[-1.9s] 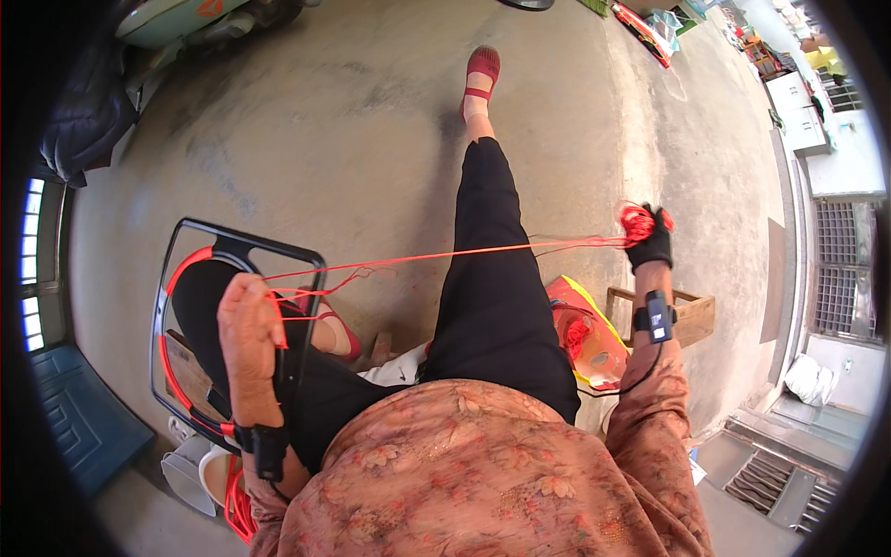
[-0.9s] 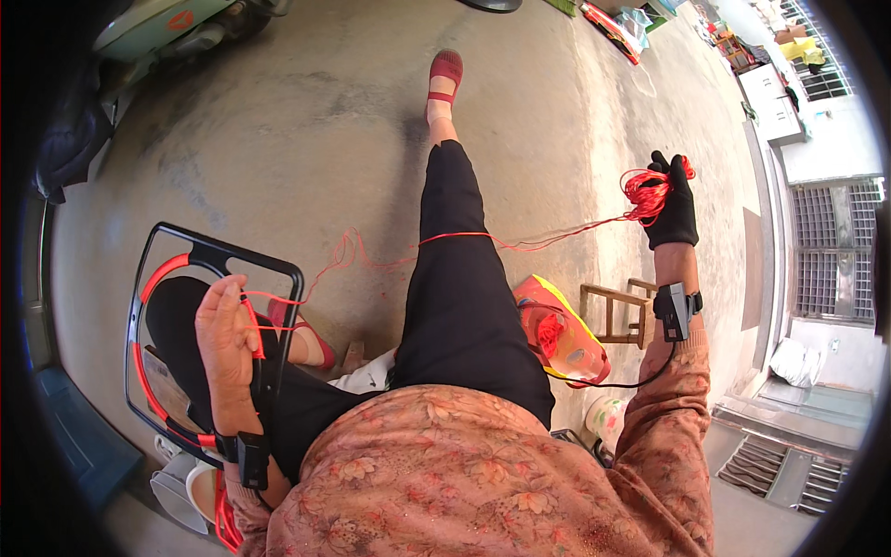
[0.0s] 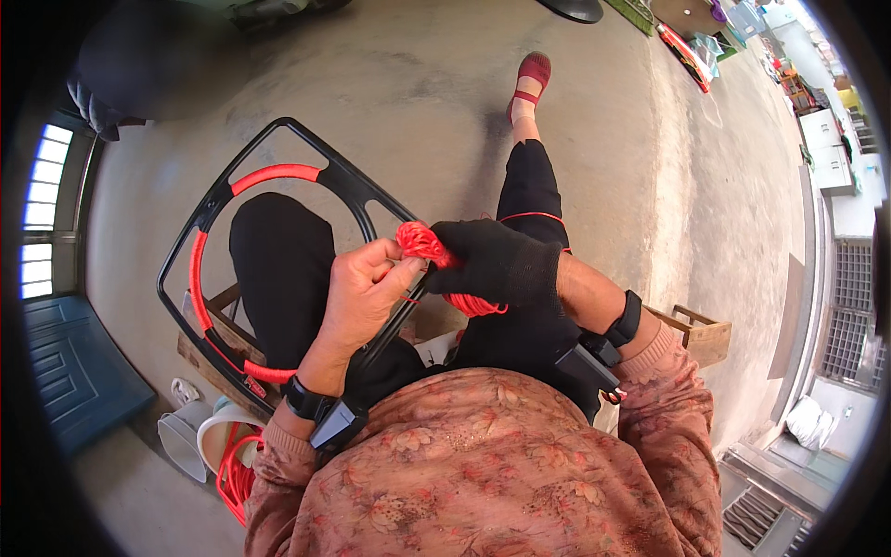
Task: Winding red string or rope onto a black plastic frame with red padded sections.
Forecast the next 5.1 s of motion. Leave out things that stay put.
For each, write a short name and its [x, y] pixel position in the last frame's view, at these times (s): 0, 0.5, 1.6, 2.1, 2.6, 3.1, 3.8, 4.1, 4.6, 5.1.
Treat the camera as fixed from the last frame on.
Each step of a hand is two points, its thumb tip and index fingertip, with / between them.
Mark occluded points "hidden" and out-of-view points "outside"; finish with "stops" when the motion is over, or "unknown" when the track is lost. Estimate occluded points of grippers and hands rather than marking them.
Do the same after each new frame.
bundle of red string: [443, 265] [430, 251] [505, 221] [488, 337] [453, 350] [442, 216] [441, 276] [470, 377] [428, 265] [491, 260]
left hand: [411, 260]/[416, 255] [428, 262]/[423, 247] [403, 252]/[412, 268] [427, 268]/[428, 279] [433, 288]/[430, 302] [433, 285]/[433, 298] [434, 292]/[435, 300] [434, 291]/[433, 299] stops
right hand: [436, 281]/[431, 247] [439, 268]/[447, 246] [532, 221]/[534, 210] [503, 305]/[497, 287] [486, 312]/[469, 294] [477, 244]/[479, 221] [472, 283]/[466, 255] [498, 346]/[480, 326] [465, 284]/[456, 258] [512, 255]/[503, 235]

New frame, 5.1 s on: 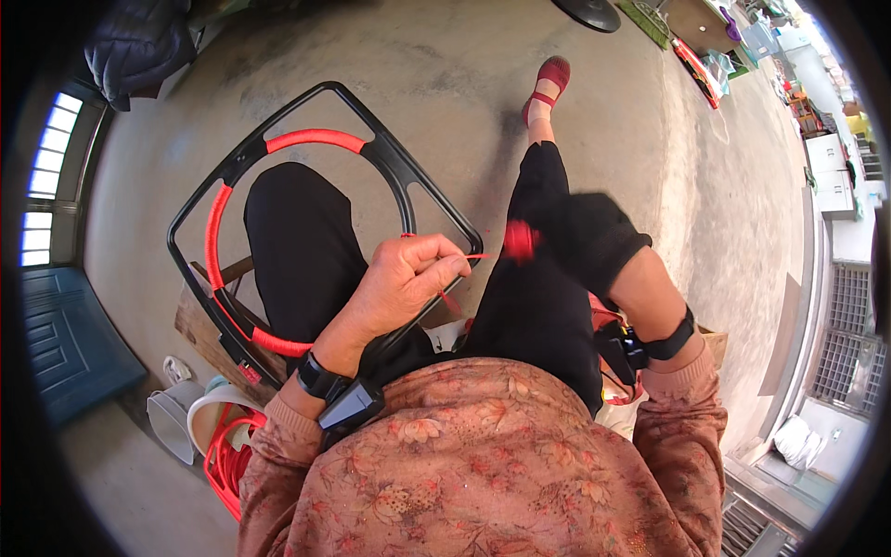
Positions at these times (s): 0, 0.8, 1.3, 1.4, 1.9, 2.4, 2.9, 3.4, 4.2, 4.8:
bundle of red string: [522, 241] [521, 263] [504, 341] [482, 250] [502, 198] [509, 261] [536, 251] [569, 217] [548, 363] [506, 182]
left hand: [460, 264]/[459, 272] [463, 255]/[463, 263] [464, 252]/[465, 262] [464, 260]/[464, 270] [463, 262]/[462, 268] [461, 257]/[460, 269] [448, 240]/[451, 256] [441, 232]/[447, 246] [458, 254]/[459, 265] [461, 273]/[460, 278]
right hand: [543, 237]/[535, 218] [537, 266]/[525, 248] [530, 315]/[518, 299] [502, 257]/[501, 237] [528, 206]/[528, 191] [535, 257]/[537, 242] [571, 260]/[567, 238] [589, 226]/[589, 207] [562, 328]/[544, 302] [535, 203]/[531, 186]

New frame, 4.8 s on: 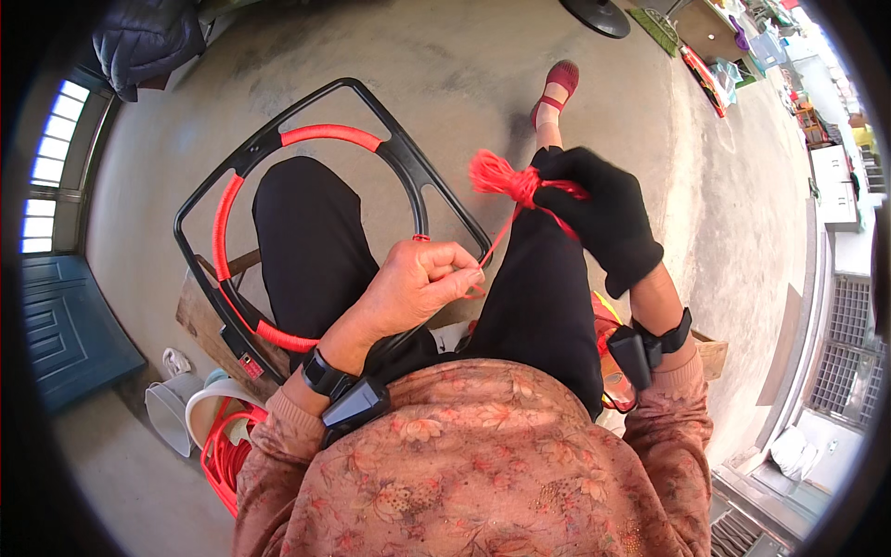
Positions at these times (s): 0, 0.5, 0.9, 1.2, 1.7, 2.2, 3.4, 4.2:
black frame with red-wrapped ring: [322, 235] [325, 231] [324, 232] [321, 234] [323, 234] [329, 233] [355, 270] [350, 286]
bundle of red string: [522, 185] [504, 242] [530, 197] [515, 320] [580, 224] [619, 239] [564, 293] [433, 310]
left hand: [474, 274]/[473, 279] [469, 276]/[465, 281] [471, 276]/[468, 284] [472, 268]/[468, 277] [473, 266]/[480, 258] [427, 250]/[428, 252] [444, 293]/[450, 303] [452, 320]/[452, 312]
right hand: [550, 207]/[546, 190] [516, 265]/[501, 228] [538, 217]/[544, 188] [539, 326]/[521, 291] [601, 216]/[569, 196] [637, 223]/[614, 215] [580, 289]/[567, 273] [461, 312]/[434, 282]

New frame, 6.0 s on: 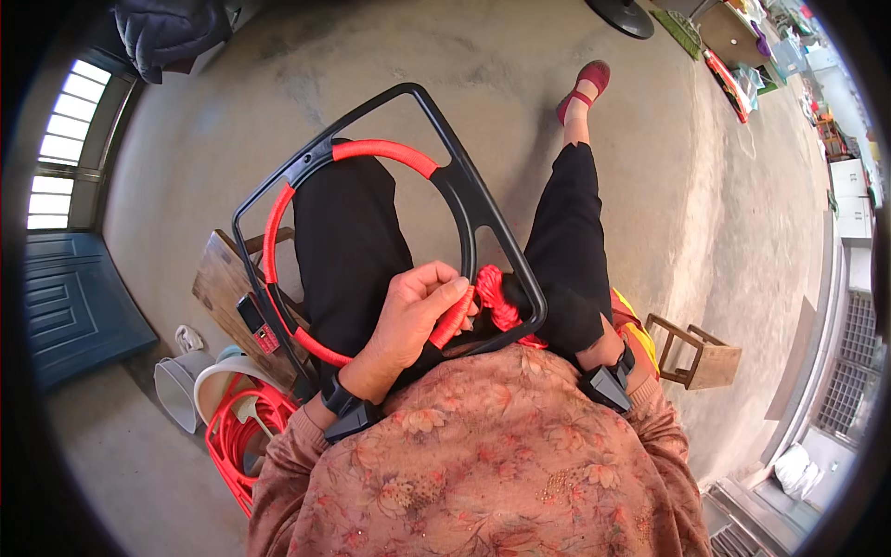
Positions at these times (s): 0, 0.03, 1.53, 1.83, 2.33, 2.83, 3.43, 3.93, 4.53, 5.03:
black frame with red-wrapped ring: [372, 248] [371, 248] [395, 238] [390, 243] [389, 238] stops
bundle of red string: [498, 299] [499, 299] [577, 163] [484, 154] [496, 306] [479, 313] [698, 248] [470, 225] [474, 307] [673, 246]
left hand: [462, 277]/[466, 290] [462, 278]/[466, 292] [490, 284]/[490, 288] [482, 284]/[480, 277] [484, 281]/[486, 286] [480, 269]/[487, 277] [478, 265]/[482, 279] [473, 277]/[472, 277] [481, 267]/[486, 278] [474, 276]/[480, 288]
right hand: [520, 294]/[498, 283] [517, 301]/[496, 289] [624, 215]/[617, 176] [478, 234]/[454, 223] [525, 307]/[512, 265] [507, 318]/[497, 285] [700, 251]/[679, 241] [475, 210]/[458, 196] [510, 301]/[494, 270] [685, 255]/[652, 240]

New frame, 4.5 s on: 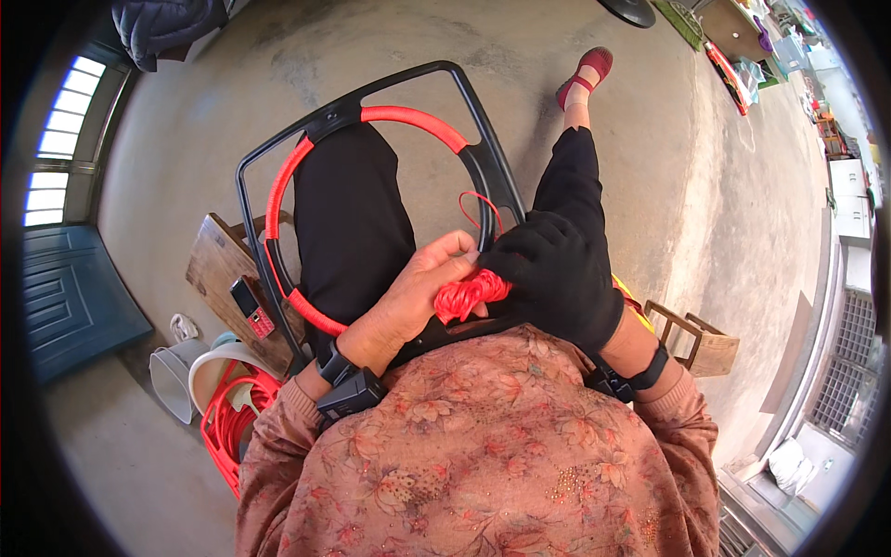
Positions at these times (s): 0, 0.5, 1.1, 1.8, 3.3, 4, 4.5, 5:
bundle of red string: [471, 294] [673, 234] [619, 242] [538, 256] [504, 209] [524, 207] [626, 217] [634, 213]
left hand: [477, 253]/[482, 264] [470, 262]/[477, 275] [472, 263]/[469, 265] [474, 254]/[480, 270] [453, 260]/[454, 274] [454, 257]/[460, 272] [456, 264]/[456, 274] [464, 256]/[471, 272]
right hand: [508, 288]/[492, 256] [686, 244]/[652, 228] [456, 212]/[442, 200] [532, 282]/[528, 239] [492, 243]/[509, 212] [515, 228]/[521, 211] [631, 226]/[610, 226] [639, 216]/[618, 209]

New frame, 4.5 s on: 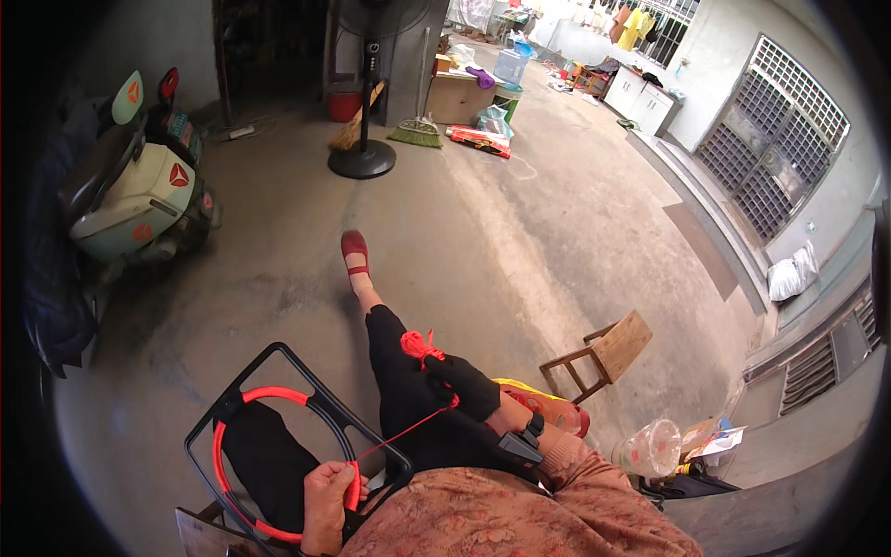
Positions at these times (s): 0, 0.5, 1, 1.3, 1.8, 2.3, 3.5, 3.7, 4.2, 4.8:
bundle of red string: [425, 356] [428, 349] [302, 416] [356, 465] [356, 464] [354, 465] [406, 321] [433, 288] [322, 446] [361, 484]
right hand: [430, 360]/[421, 370] [430, 349]/[419, 355] [333, 402]/[303, 386] [330, 448]/[313, 445] [379, 463]/[356, 447] [376, 468]/[347, 439] [418, 306]/[394, 303] [439, 269]/[422, 272] [315, 435]/[292, 431] [379, 475]/[348, 461]

